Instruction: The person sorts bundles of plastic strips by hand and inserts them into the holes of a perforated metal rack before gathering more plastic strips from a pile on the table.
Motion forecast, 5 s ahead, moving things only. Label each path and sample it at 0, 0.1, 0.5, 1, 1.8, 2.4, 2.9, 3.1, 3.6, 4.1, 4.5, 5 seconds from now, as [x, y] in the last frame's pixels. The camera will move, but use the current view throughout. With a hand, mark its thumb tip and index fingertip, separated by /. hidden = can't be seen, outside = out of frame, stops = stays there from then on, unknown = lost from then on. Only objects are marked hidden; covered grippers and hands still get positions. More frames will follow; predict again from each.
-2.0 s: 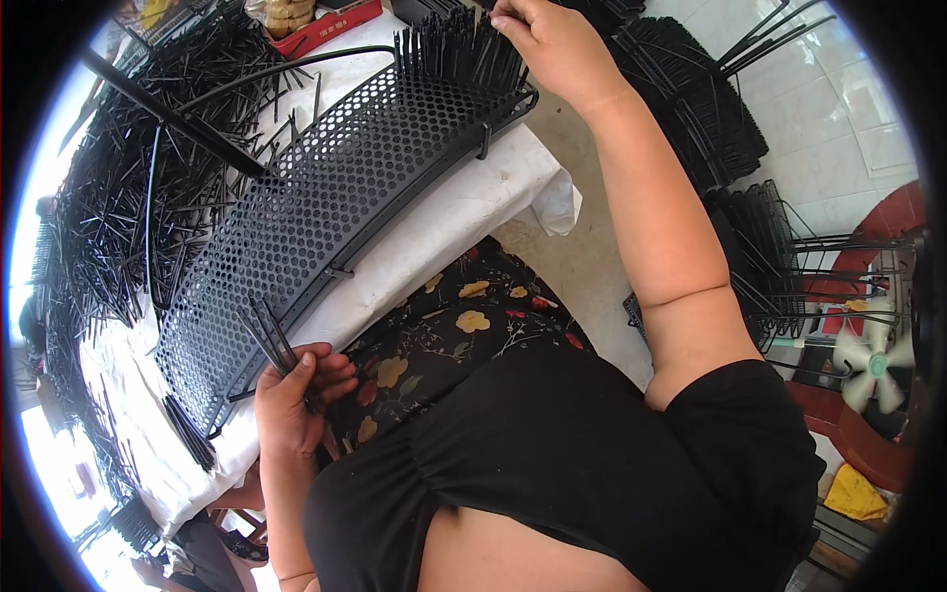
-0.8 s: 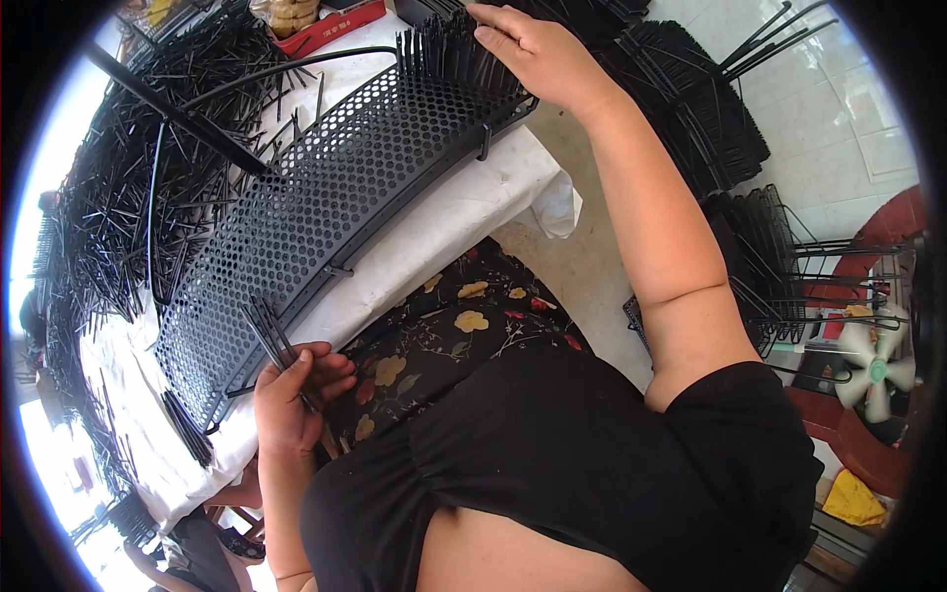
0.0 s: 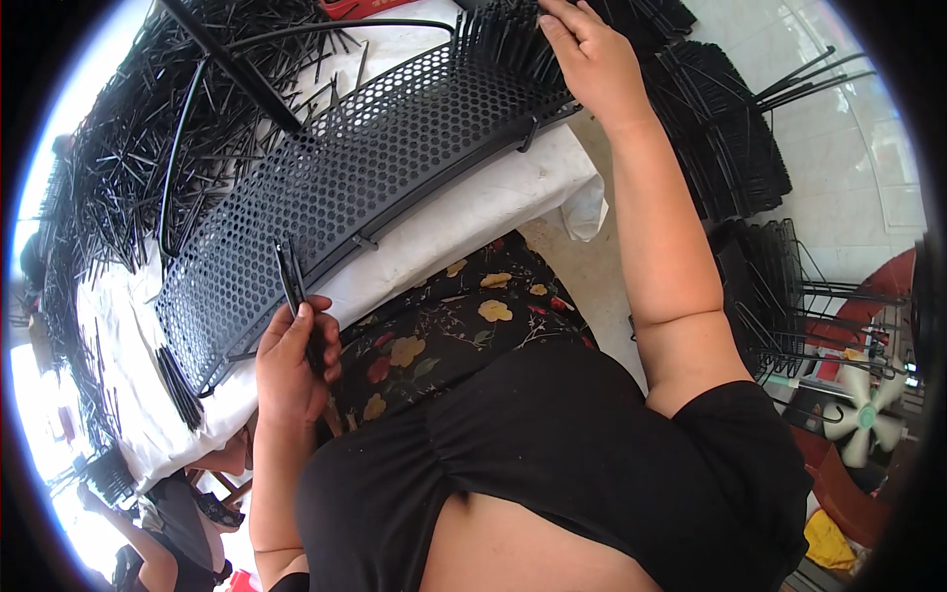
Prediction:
small bundle of black plastic strips: [297, 299] [295, 298] [294, 299] [313, 276] [369, 244] [375, 248] [505, 42] [508, 35] [479, 39] [459, 46] hidden hidden
left hand: [301, 303]/[323, 303] [299, 302]/[321, 300] [299, 305]/[320, 300] [323, 288]/[342, 287] [359, 278]/[367, 276] [355, 278]/[369, 276] [299, 295]/[295, 270] [297, 294]/[290, 259] [294, 292]/[292, 259] [293, 290]/[292, 263] [201, 325]/[177, 299] [156, 334]/[168, 345]
right hand: [543, 16]/[544, 4] [539, 13]/[541, 0] [534, 10]/[533, 3] [434, 105]/[430, 101] [362, 216]/[348, 195] [367, 214]/[355, 198] [518, 35]/[516, 21] [531, 20]/[531, 6] [486, 24]/[485, 8] [451, 3]/outside [517, 12]/[522, 0] [510, 107]/[499, 138]

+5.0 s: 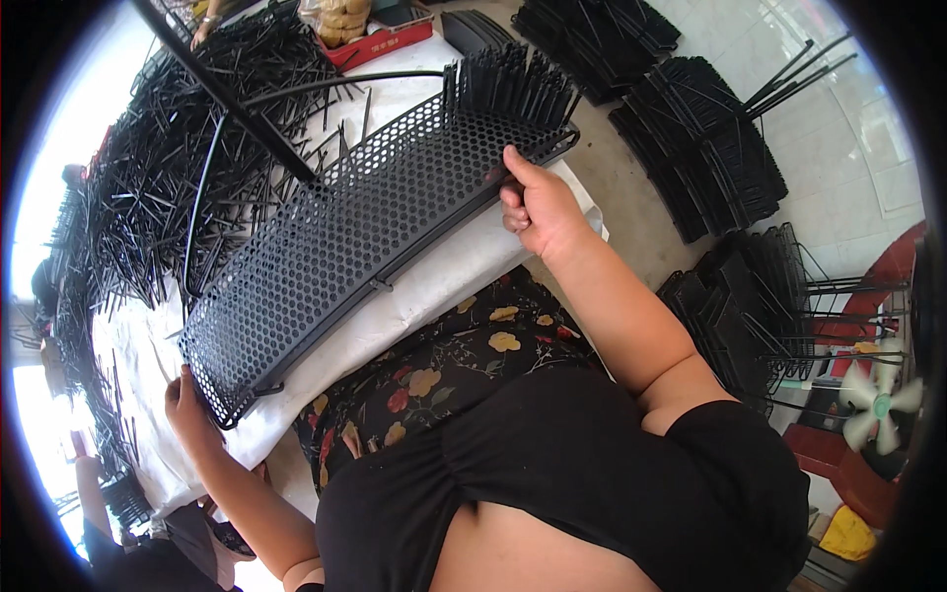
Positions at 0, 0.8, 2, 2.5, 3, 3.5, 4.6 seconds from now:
black perforated metal rack: [352, 222] [402, 206] [365, 238] [376, 220] stops
thick bundle of black plastic strips: [204, 419] [204, 419] [198, 418] [224, 410] [358, 343] [341, 374] [349, 365]
left hand: [179, 367]/[190, 378] [214, 351]/[229, 374] [218, 417]/[216, 425] [286, 391]/[262, 351] [412, 367]/[407, 350] [386, 368]/[396, 346] [401, 361]/[403, 342]
right hand: [511, 148]/[502, 179] [561, 102]/[584, 104] [504, 136]/[498, 129] [421, 232]/[424, 149] [368, 286]/[362, 238] [374, 326]/[382, 325] [391, 310]/[389, 314]

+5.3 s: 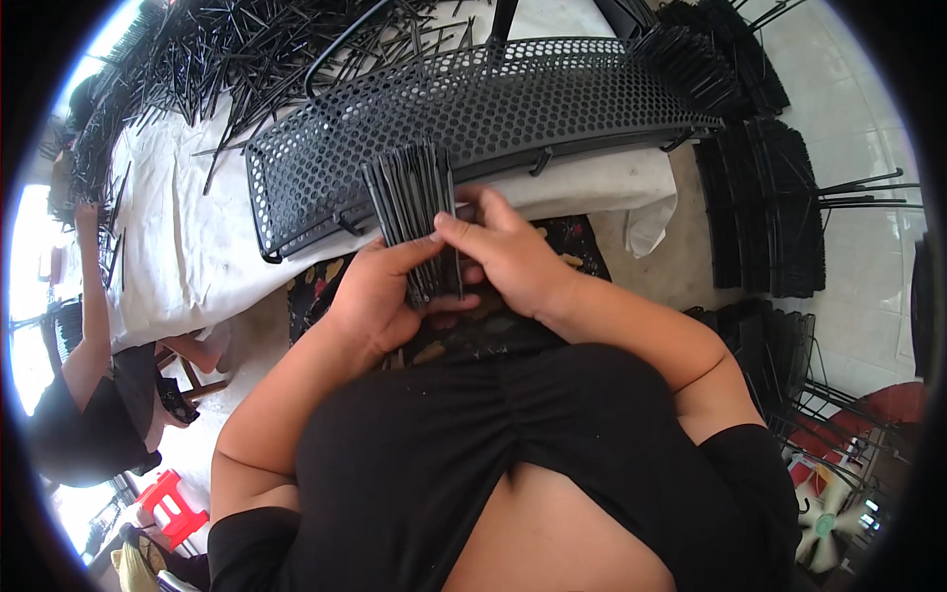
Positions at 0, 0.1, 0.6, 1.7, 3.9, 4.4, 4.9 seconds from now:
thick bundle of black plastic strips: [417, 219] [416, 220] [412, 225] [384, 243] [372, 218] [374, 211] [375, 210]
flat bundle of black plastic strips: hidden hidden hidden hidden [523, 181] [741, 102] [730, 99]
left hand: [438, 235]/[453, 229] [440, 243]/[453, 234] [425, 260]/[453, 232] [392, 252]/[424, 241] [422, 241]/[421, 241] [413, 234]/[413, 242] [415, 236]/[414, 241]
right hand: [447, 207]/[443, 216] [445, 200]/[442, 201] [423, 212]/[417, 208] [382, 226]/[380, 217] [545, 138]/[539, 126] [769, 100]/[771, 90] [760, 93]/[761, 84]

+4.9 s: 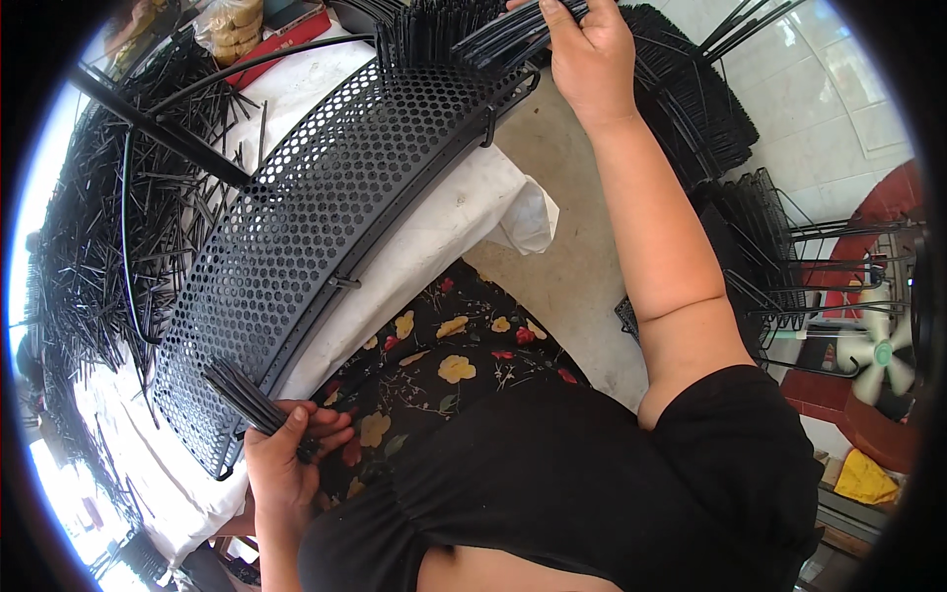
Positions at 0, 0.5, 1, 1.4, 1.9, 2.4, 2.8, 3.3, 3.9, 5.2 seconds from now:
flat bundle of black plastic strips: [516, 33] [511, 30] [505, 35] [513, 37] [513, 36] [505, 38] [490, 44] [490, 34] [502, 40] [455, 41]
right hand: outside outside [534, 5]/outside [539, 10]/outside [534, 6]/outside [530, 7]/outside [517, 14]/[505, 4] [517, 4]/outside [529, 8]/[510, 0] outside

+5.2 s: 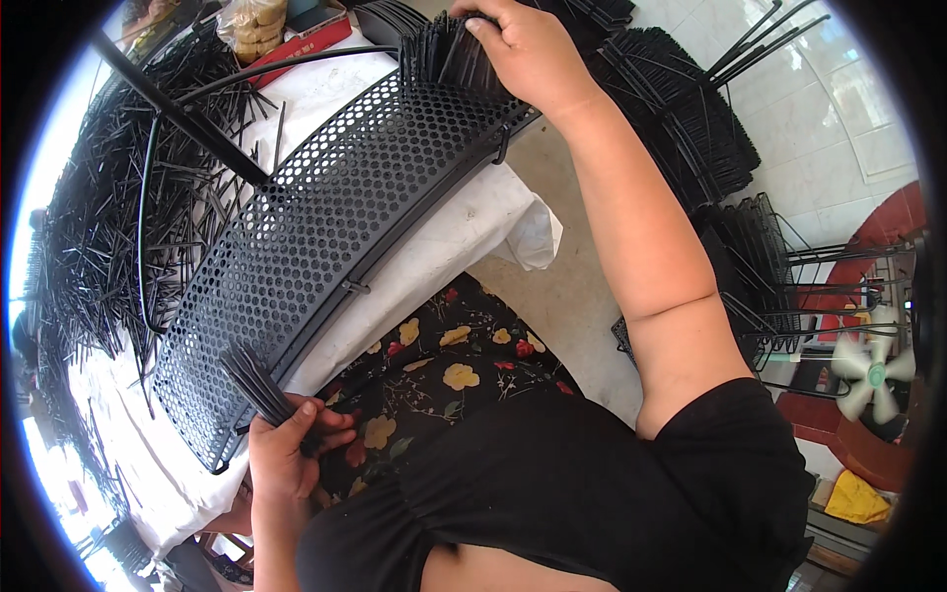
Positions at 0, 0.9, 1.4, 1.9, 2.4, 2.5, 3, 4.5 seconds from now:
flat bundle of black plastic strips: [476, 59] [428, 64] [462, 60] [466, 59] [465, 59] [461, 60] [467, 61] hidden
right hand: [478, 16]/[471, 1] [433, 29]/[426, 28] [471, 21]/[479, 22] [467, 27]/[477, 21] [480, 46]/[485, 36] [476, 40]/[478, 26] [481, 36]/[483, 20] [499, 47]/[500, 23]

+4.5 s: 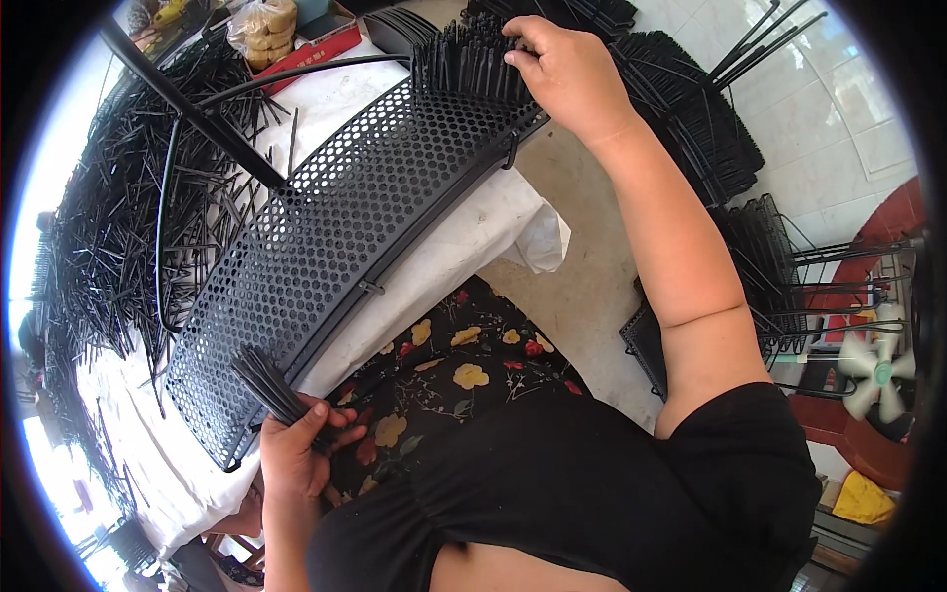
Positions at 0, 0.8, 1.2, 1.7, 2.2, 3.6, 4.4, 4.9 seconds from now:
thick bundle of black plastic strips: [277, 394] [281, 392] [276, 396] [273, 393] [314, 341] [304, 356] [294, 379] [290, 377]
thin bundle of black plastic strips: hidden hidden hidden hidden hidden [354, 335] [463, 61] [452, 68]
left hand: [320, 403]/[321, 406] [312, 399]/[319, 401] [287, 395]/[307, 383] [293, 401]/[304, 387] [354, 359]/[364, 351] [347, 371]/[350, 361] [332, 399]/[340, 394] [329, 399]/[337, 395]
right hand: [507, 56]/[507, 33] [530, 58]/[535, 41] [521, 62]/[522, 38] [552, 48]/[555, 35] [347, 288]/[340, 262] [342, 291]/[328, 282] [488, 41]/[488, 32] [474, 49]/[477, 38]

